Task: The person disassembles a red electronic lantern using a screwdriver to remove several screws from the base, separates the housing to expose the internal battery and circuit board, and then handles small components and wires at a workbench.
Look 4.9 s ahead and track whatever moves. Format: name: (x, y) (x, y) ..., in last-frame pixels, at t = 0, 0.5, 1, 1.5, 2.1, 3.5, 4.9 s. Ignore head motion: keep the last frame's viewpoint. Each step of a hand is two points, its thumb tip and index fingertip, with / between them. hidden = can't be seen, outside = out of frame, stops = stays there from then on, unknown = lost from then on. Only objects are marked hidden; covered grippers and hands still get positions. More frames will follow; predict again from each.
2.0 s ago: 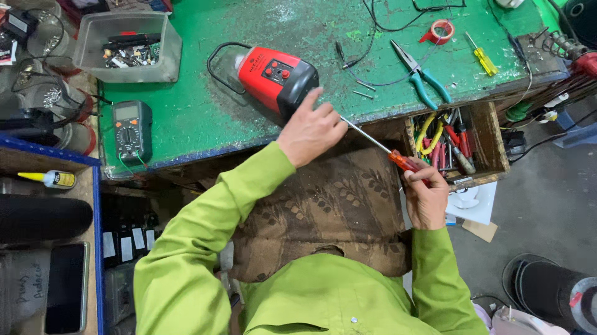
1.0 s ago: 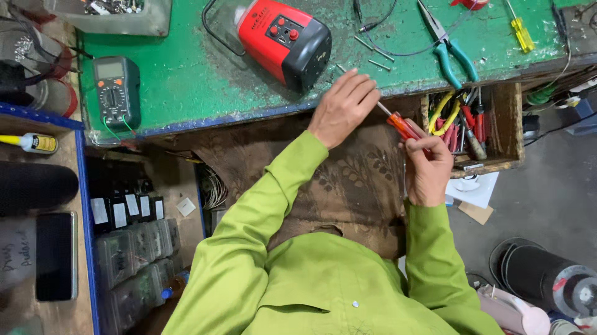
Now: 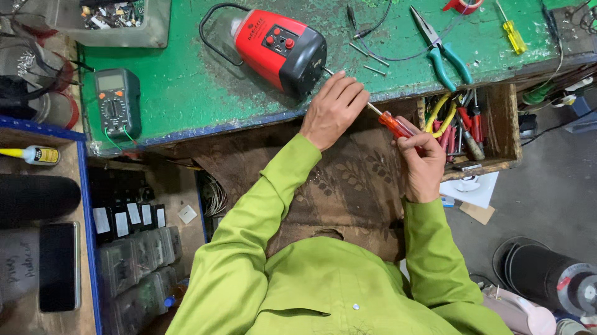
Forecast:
red lantern housing with clear top and handle: (266, 45) (266, 45) (254, 41) (253, 32) (242, 34) (238, 35) (234, 37)
black lantern base with battery: (304, 65) (304, 65) (305, 84) (307, 71) (307, 69) (303, 73) (301, 75)
left hand: (367, 95)/(365, 94) (366, 93)/(363, 92) (342, 52)/(326, 21) (341, 47)/(327, 46) (328, 44)/(319, 25) (320, 45)/(314, 36) (318, 43)/(311, 36)
right hand: (400, 137)/(403, 143) (402, 133)/(403, 140) (409, 124)/(406, 112) (403, 127)/(381, 130) (407, 121)/(379, 130) (414, 127)/(413, 113) (403, 134)/(403, 135)

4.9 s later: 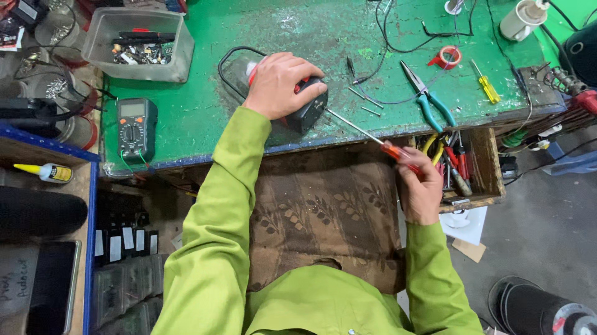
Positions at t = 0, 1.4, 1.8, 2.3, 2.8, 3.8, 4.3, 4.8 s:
red lantern housing with clear top and handle: (254, 75) (262, 69) (267, 70) (267, 76) (274, 69) (268, 69) (256, 78) (261, 76)
long red-handled screwdriver: (385, 146) (383, 146) (383, 146) (385, 140) (392, 136) (393, 137) (378, 147) (388, 142)
left hand: (324, 84)/(319, 79) (324, 86)/(323, 76) (325, 85)/(324, 76) (317, 80)/(320, 75) (310, 74)/(314, 73) (309, 80)/(311, 74) (317, 82)/(314, 77) (333, 86)/(330, 77)
right hand: (398, 166)/(398, 167) (402, 163)/(421, 140) (406, 159)/(408, 145) (405, 152)/(404, 142) (405, 152)/(412, 135) (408, 156)/(403, 151) (398, 159)/(410, 141) (412, 153)/(408, 149)

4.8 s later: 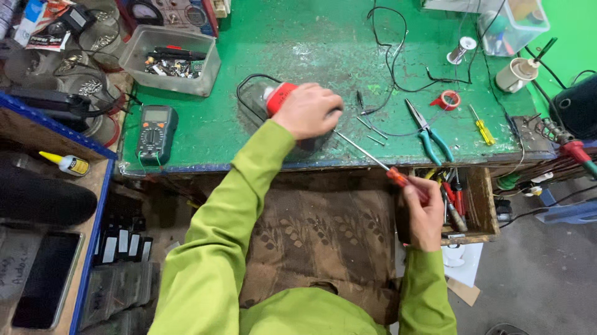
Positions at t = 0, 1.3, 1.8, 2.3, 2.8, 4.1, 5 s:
red lantern housing with clear top and handle: (279, 99) (291, 107) stops
black lantern base with battery: (317, 140) (317, 119) stops
long red-handled screwdriver: (391, 172) (392, 172) (394, 172) (394, 173) (399, 175) (434, 214) (425, 212)
left hand: (344, 115)/(341, 107) (350, 128)/(347, 132) stops
right hand: (413, 184)/(409, 180) (408, 187)/(426, 169) (403, 186)/(408, 178) (405, 187)/(428, 170) (409, 193)/(410, 191) (433, 231)/(430, 221) (421, 228)/(421, 220)

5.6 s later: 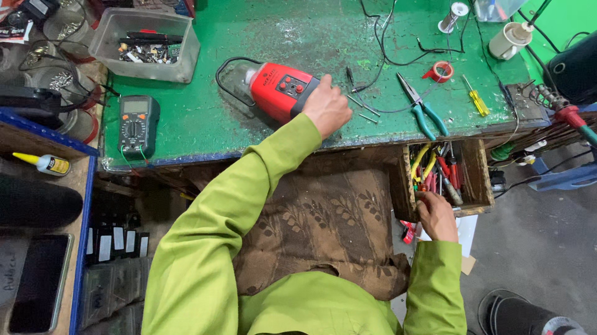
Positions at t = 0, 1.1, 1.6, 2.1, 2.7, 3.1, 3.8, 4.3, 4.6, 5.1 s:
red lantern housing with clear top and handle: (277, 89) (265, 85) (264, 83) (265, 82) (265, 83) (262, 82) (274, 86) (292, 86) (293, 89) (297, 90)
black lantern base with battery: (304, 97) (322, 115) (322, 115) (321, 109) (320, 100) (320, 95) (311, 104) (321, 116) (324, 120) (328, 122)
left hand: (336, 109)/(335, 115) (336, 84)/(323, 87) (334, 84)/(323, 87) (333, 85)/(324, 88) (334, 85)/(323, 92) (325, 80)/(323, 65) (257, 104)/(233, 92) (286, 97)/(278, 91) (289, 100)/(277, 89) (292, 100)/(273, 84)
right hand: (417, 203)/(416, 196) (326, 109)/(328, 104) (329, 112)/(331, 108) (334, 121)/(341, 116) (365, 115)/(376, 112) (321, 100)/(328, 77) (292, 109)/(309, 76) (292, 131)/(333, 84) (295, 132)/(335, 90) (301, 133)/(340, 90)

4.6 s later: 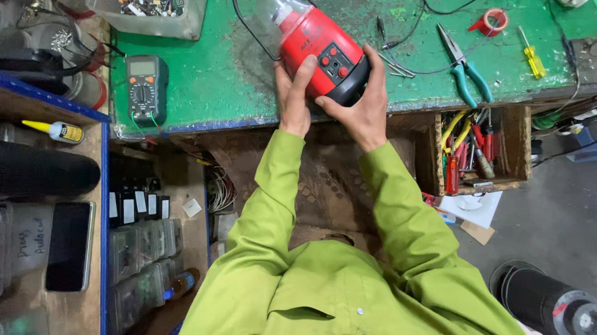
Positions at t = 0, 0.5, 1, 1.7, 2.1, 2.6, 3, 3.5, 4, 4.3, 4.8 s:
red lantern housing with clear top and handle: (315, 48) (321, 50) (332, 51) (333, 51) (352, 45) (359, 53) (354, 61) (329, 59) (324, 45) (328, 53) (329, 60)
black lantern base with battery: (350, 86) (354, 88) (363, 80) (365, 73) (362, 78) (363, 89) (360, 103) (351, 105) (337, 87) stops
small yellow screwdriver: (533, 59) (533, 59) (533, 59) (533, 59) (533, 59) (533, 59) (533, 59) (533, 59) (536, 52) (537, 48) (359, 97)
left hand: (311, 62)/(296, 48) (315, 62)/(292, 43) (312, 53)/(299, 20) (302, 36)/(302, 19) (330, 23)/(311, 4) (348, 31)/(328, 10) (343, 44)/(316, 12) (342, 84)/(321, 57) (333, 62)/(288, 32) (334, 62)/(300, 30) (329, 62)/(298, 33)
right hand: (317, 100)/(366, 49) (324, 102)/(371, 49) (345, 96)/(370, 33) (336, 88)/(369, 28) (367, 64)/(369, 29) (391, 68)/(366, 54) (383, 84)/(370, 52) (362, 96)/(379, 54) unknown

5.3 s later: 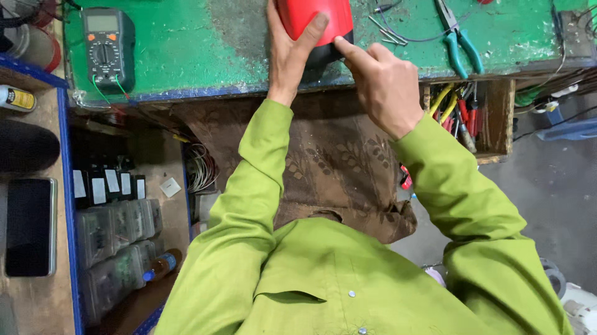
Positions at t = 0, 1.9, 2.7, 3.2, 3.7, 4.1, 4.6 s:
red lantern housing with clear top and handle: (317, 17) (322, 26) (301, 19) (298, 18) outside outside outside
small yellow screwdriver: hidden (378, 87) (494, 41) stops
left hand: (320, 19)/outside outside (270, 14)/(272, 3) (253, 35)/(254, 21) outside outside outside
right hand: (358, 62)/(339, 37) (370, 89)/(372, 75) (497, 44)/(498, 24) (470, 4)/outside outside outside outside

